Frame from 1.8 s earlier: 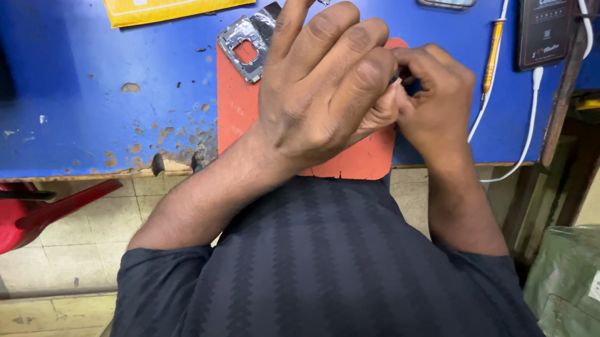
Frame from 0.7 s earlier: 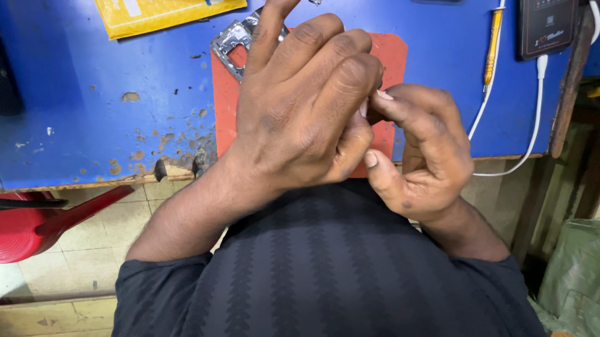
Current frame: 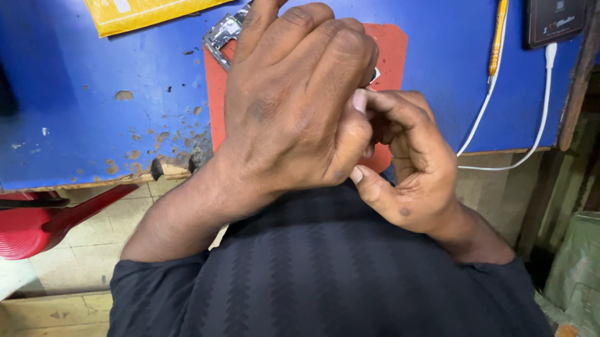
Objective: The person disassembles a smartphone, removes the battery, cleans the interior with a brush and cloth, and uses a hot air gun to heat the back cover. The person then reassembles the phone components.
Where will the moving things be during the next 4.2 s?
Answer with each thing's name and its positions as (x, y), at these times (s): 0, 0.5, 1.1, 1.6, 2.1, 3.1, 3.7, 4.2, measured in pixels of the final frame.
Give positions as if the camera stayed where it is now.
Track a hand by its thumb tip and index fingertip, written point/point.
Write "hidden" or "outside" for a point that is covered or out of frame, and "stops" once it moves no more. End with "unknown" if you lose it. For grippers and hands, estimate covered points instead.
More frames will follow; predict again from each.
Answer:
smartphone body with exposed frame: (373, 75) (367, 68) (286, 57) (254, 57) (282, 36) (314, 11) (291, 25) (292, 32)
black phone display panel: hidden hidden (311, 72) (291, 71) (278, 80) (316, 77) (316, 84) (323, 82)
left hand: (337, 101)/(351, 74) (358, 80)/(351, 67) (276, 45)/(260, 57) (268, 54)/(235, 65) (304, 114)/(267, 21) (261, 19)/(328, 10) (213, 62)/outside (220, 79)/outside
right hand: (352, 169)/(374, 98) (347, 163)/(354, 100) (341, 156)/(338, 101) (333, 127)/(342, 99) (275, 96)/(300, 50) (298, 69)/(300, 44) (277, 77)/(290, 50) (290, 77)/(300, 54)

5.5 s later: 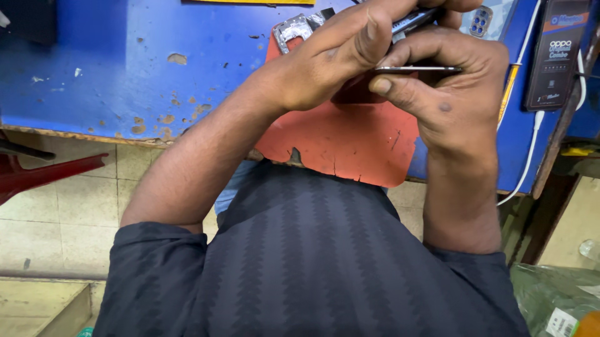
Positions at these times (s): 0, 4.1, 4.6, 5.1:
smartphone body with exposed frame: (409, 22) outside outside outside
black phone display panel: (398, 77) hidden hidden outside
left hand: (369, 33)/outside outside outside outside

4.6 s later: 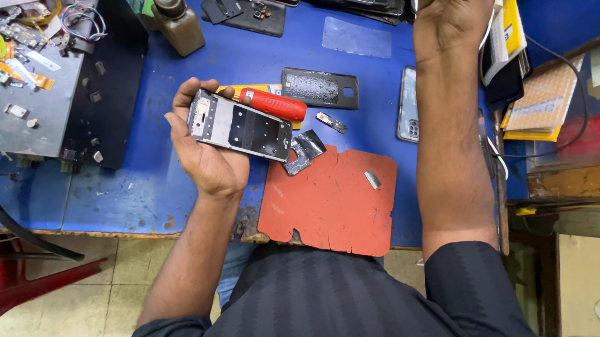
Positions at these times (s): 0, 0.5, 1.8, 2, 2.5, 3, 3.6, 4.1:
smartphone body with exposed frame: (240, 127) (238, 130) (322, 166) (338, 188) (308, 187) (334, 181) (362, 167) (376, 167)
black phone display panel: hidden (412, 12) (316, 92) (316, 92) hidden hidden hidden hidden
yellow padded envelope: (258, 99) (258, 99) (258, 99) (258, 99) (258, 99) (258, 99) (251, 140) (224, 167)
left hand: (163, 116)/(194, 84) (160, 122)/(194, 91) (257, 190)/(268, 144) (264, 173)/(294, 145) (260, 174)/(296, 153) (287, 181)/(288, 152) (212, 144)/(213, 145) (191, 168)/(187, 171)

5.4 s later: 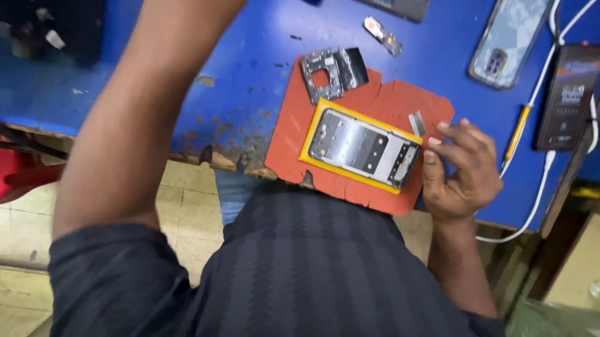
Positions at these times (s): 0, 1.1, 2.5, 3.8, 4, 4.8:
smartphone body with exposed frame: (364, 149) (364, 149) (347, 151) (347, 151) (350, 149) (362, 145)
white cleaning cloth: hidden hidden (354, 131) (352, 119) (386, 129) (398, 148)
left hand: (229, 10)/(230, 11) (259, 97)/(263, 87) (319, 175)/(332, 103) (320, 175)/(326, 101) stops
right hand: (413, 146)/(429, 138) (425, 132)/(432, 131) (362, 150)/(367, 141) (360, 143)/(348, 133) (396, 152)/(386, 144) (397, 166)/(392, 161)

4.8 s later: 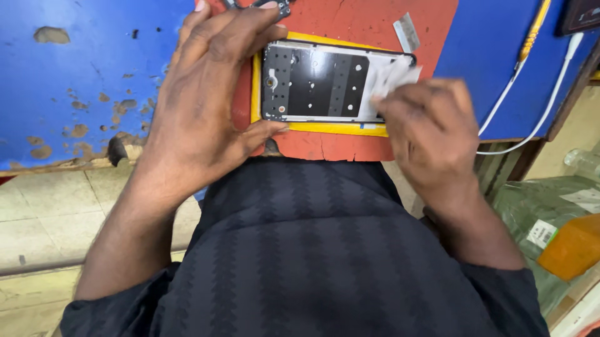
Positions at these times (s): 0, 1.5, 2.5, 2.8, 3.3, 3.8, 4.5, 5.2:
smartphone body with exposed frame: (337, 82) (322, 85) (344, 85) (344, 85) (344, 85) (352, 86) (356, 69) (358, 71)
red rotary glue remover tool: hidden hidden hidden hidden hidden (442, 154) (420, 134) (423, 135)
white cleaning cloth: (394, 80) (279, 88) (455, 26) stops
left hand: (287, 126)/(267, 11) (282, 133)/(253, 27) (192, 33)/outside (166, 33)/outside (245, 90)/(244, 52) (324, 140)/(335, 65) (327, 108)/(377, 57) (332, 110)/(377, 61)
right hand: (389, 99)/(383, 94) (290, 113)/(282, 102) (506, 29)/(514, 12) (528, 36)/(544, 12) (497, 75)/(507, 41) (411, 158)/(446, 116) (390, 135)/(433, 121) (391, 138)/(435, 118)

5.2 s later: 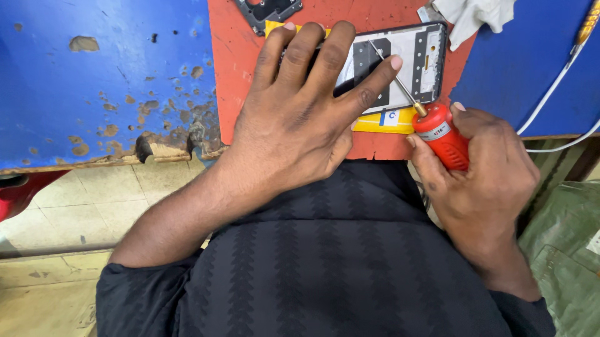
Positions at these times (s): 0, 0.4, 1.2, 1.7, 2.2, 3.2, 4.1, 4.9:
red rotary glue remover tool: (443, 138) (442, 138) (451, 138) (445, 135) (454, 134) (457, 135) (544, 73) (547, 90)
left hand: (342, 113)/(386, 61) (343, 115)/(388, 62) (346, 115)/(390, 60) (348, 125)/(371, 24) (351, 126)/(364, 26) (354, 49)/(364, 42) (359, 50)/(361, 40) (337, 89)/(330, 81)
right hand: (409, 140)/(456, 120) (409, 141)/(456, 120) (415, 138)/(462, 118) (411, 138)/(460, 113) (419, 135)/(467, 113) (419, 131)/(470, 108) (487, 96)/(560, 42) (374, 110)/(421, 30)

